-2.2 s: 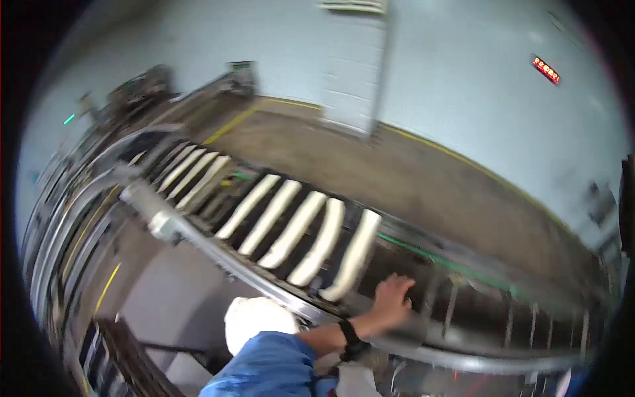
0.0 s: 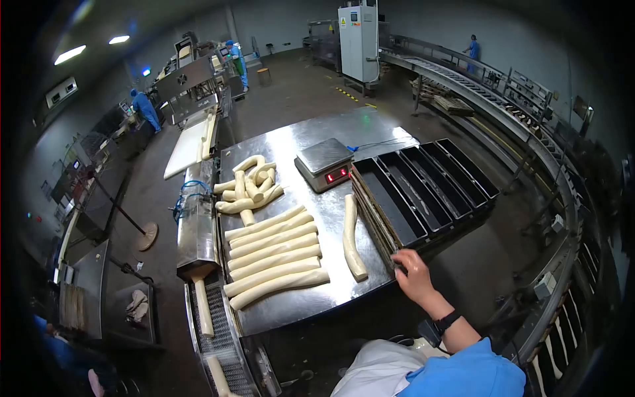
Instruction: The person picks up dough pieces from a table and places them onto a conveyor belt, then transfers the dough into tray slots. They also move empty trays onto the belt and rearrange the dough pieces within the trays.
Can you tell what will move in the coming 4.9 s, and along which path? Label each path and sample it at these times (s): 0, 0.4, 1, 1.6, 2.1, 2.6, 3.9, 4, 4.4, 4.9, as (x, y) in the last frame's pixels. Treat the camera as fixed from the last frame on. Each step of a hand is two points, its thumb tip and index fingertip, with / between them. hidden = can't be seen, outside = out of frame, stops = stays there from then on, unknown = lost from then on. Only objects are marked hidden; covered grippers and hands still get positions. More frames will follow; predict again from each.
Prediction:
black five-slot baking tray: (425, 191) (426, 187) (377, 221) (288, 327) hidden hidden hidden hidden hidden hidden
long pale dough log: (218, 377) (264, 268) (273, 237) hidden hidden hidden hidden hidden hidden hidden
long pale dough log: hidden hidden hidden hidden (204, 310) (204, 310) (204, 310) (204, 310) (227, 373) (258, 353)
bunch of four dough logs: (276, 266) (276, 266) (276, 266) (276, 266) hidden hidden (253, 294) (265, 275) (273, 270) (261, 275)

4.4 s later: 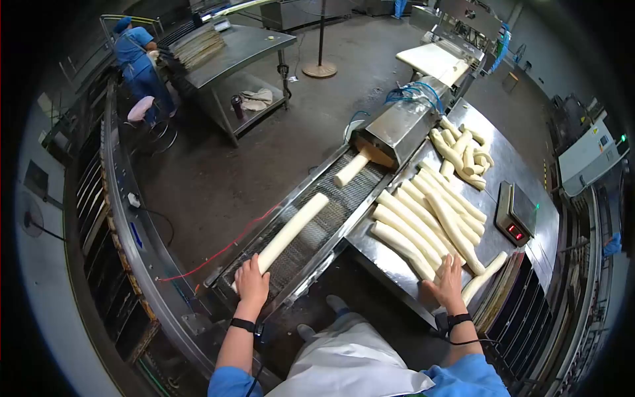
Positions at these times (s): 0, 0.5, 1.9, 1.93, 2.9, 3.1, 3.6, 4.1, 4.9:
long pale dough log: (288, 234) (328, 253) outside outside outside outside stops
bunch of four dough logs: (415, 230) (407, 222) (185, 377) (175, 381) (140, 376) (140, 376) (136, 373) (143, 375) (143, 379)
long pale dough log: hidden hidden (204, 352) (204, 352) (230, 236) (210, 236) (189, 175) (183, 102) (178, 146)
long pale dough log: hidden hidden hidden hidden (278, 163) (278, 163) (278, 163) (278, 163) (177, 128)
left hand: (268, 275)/(256, 256) (356, 276)/(346, 265) outside outside outside outside (155, 391)/outside (147, 379)/(139, 387) (112, 317)/(108, 332)
right hand: (427, 281)/(449, 255) (414, 249)/(434, 223) (190, 388)/(171, 364) (167, 391)/(151, 369) (222, 261)/(207, 248) (198, 269)/(184, 259) (184, 159)/(189, 159) (186, 112)/(183, 99) (165, 175)/(159, 170)

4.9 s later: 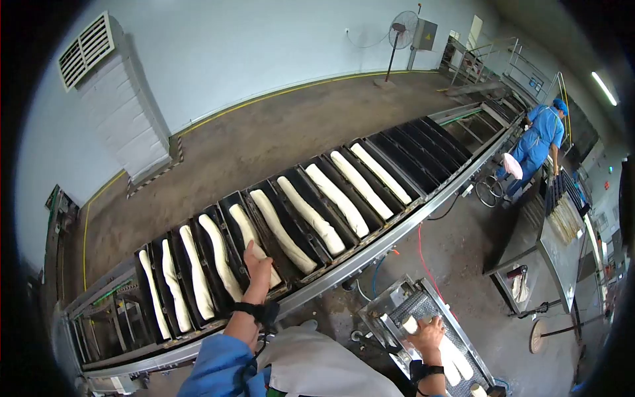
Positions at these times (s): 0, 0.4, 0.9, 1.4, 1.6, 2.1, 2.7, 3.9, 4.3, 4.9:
long pale dough log: (437, 349) (454, 303) (461, 154) (422, 163) (422, 163) (422, 163) (415, 166) (342, 182) (354, 174) (369, 165)
long pale dough log: (452, 354) (459, 307) (465, 158) (428, 158) stops
long pale dough log: hidden hidden hidden (506, 322) (506, 312) (528, 215) (403, 150) stops
pair of dough logs: hidden hidden hidden hidden hidden hidden hidden hidden (484, 136) (408, 145)
left hand: (267, 258)/(251, 242) (267, 258)/(249, 250) (310, 239)/(308, 223) (365, 224)/(367, 212) (389, 216)/(391, 207) (402, 198)/(403, 188) (416, 177)/(410, 177) (338, 190)/(323, 181) (354, 195)/(342, 187) (400, 183)/(385, 170)
right hand: (410, 337)/(419, 325) (457, 288)/(467, 280) (497, 173)/(505, 161) (479, 296)/(491, 286) (489, 300)/(496, 292) (541, 206)/(541, 200) (510, 329)/(523, 329) (514, 329)/(514, 333) (483, 178)/(480, 167) (443, 199)/(442, 190)

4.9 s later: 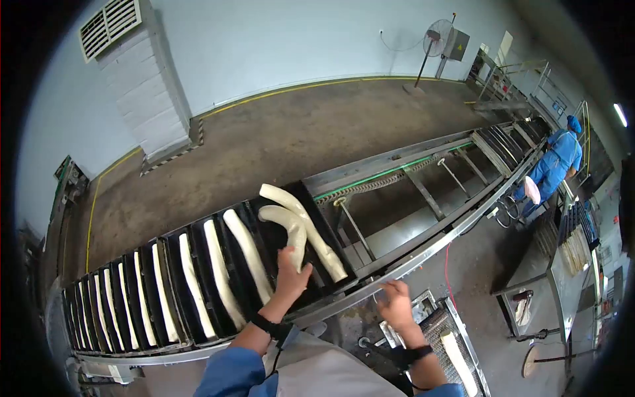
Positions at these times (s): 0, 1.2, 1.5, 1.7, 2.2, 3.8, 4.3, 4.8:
pair of dough logs: (301, 230) (263, 256) (268, 265) (268, 265) hidden hidden hidden hidden
long pale dough log: (458, 363) (455, 304) (473, 315) (492, 349) (477, 361) outside stops
long pale dough log: hidden hidden hidden hidden (517, 387) (517, 387) (486, 379) (464, 371)
left hand: (309, 268)/(289, 244) (279, 267)/(267, 252) (297, 258)/(294, 242) (323, 255)/(323, 240) (311, 259)/(311, 244) unknown
right hand: (380, 302)/(381, 287) (460, 300)/(459, 299) (468, 317)/(477, 313) (496, 353)/(511, 352) (465, 344)/(470, 337) unknown

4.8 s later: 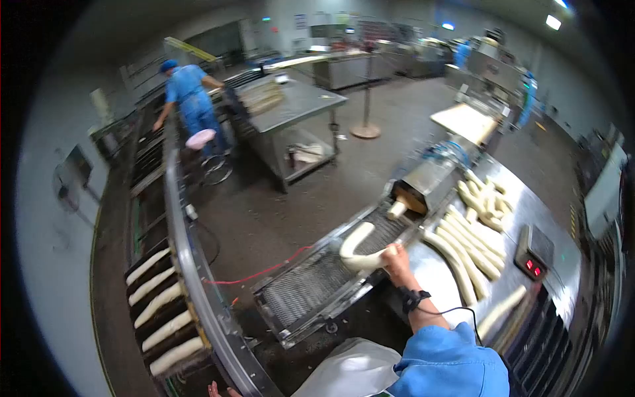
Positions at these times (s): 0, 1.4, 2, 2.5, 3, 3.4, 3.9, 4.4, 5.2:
long pale dough log: (357, 253) (435, 263) stops
long pale dough log: (398, 208) (398, 208) (380, 232) (363, 257) (336, 280) (323, 290) (297, 310) (147, 286) outside
long pale dough log: hidden hidden hidden (370, 226) (370, 226) (370, 226) (370, 226) (370, 226) (326, 262)
left hand: (226, 388)/(214, 384) (352, 298)/(351, 287) (344, 275)/(336, 265) (331, 299)/(321, 285) (311, 319)/(301, 307) (306, 326)/(293, 312) (301, 333)/(300, 331) (151, 271)/(157, 266) (297, 293)/(290, 283)
right hand: (382, 256)/(386, 250) (474, 276)/(484, 246) (454, 292)/(467, 266) (451, 294)/(457, 269) (448, 307)/(458, 290) (444, 296)/(454, 277) (445, 308)/(452, 282) (443, 305)/(450, 290) (439, 305)/(450, 284)

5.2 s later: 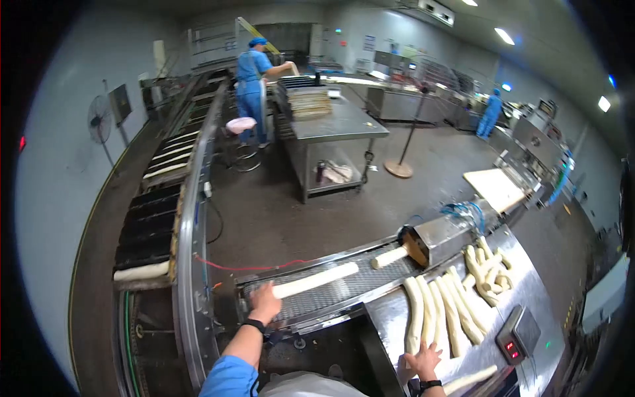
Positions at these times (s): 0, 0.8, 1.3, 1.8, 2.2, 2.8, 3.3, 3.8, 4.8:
long pale dough log: (313, 281) (246, 288) (130, 315) (129, 335) (123, 350) (89, 350) (89, 350) (89, 350) hidden
bunch of three dough logs: (429, 314) (425, 317) (363, 326) (122, 277) (122, 296) (116, 311) (117, 325) (108, 324) (94, 276)
long pale dough log: (391, 257) (391, 257) (391, 257) (391, 257) (329, 272) (318, 270) (451, 282) stops
long pale dough log: hidden hidden hidden hidden (378, 245) (378, 245) (378, 245) (378, 245) (310, 179)
left hand: (276, 299)/(273, 287) (214, 281)/(224, 279) (150, 311)/(155, 307) (149, 341)/(149, 336) (157, 340)/(152, 343) (140, 326)/(128, 321) (142, 352)/(133, 350) (128, 325)/(119, 328) (160, 239)/(152, 227)
right hand: (405, 358)/(423, 342) (404, 354)/(420, 346) (366, 313)/(361, 307) (127, 282)/(118, 263) (239, 303)/(229, 288) (280, 279)/(284, 271) (432, 330)/(431, 333) (361, 276)/(361, 275) (306, 189)/(311, 187)

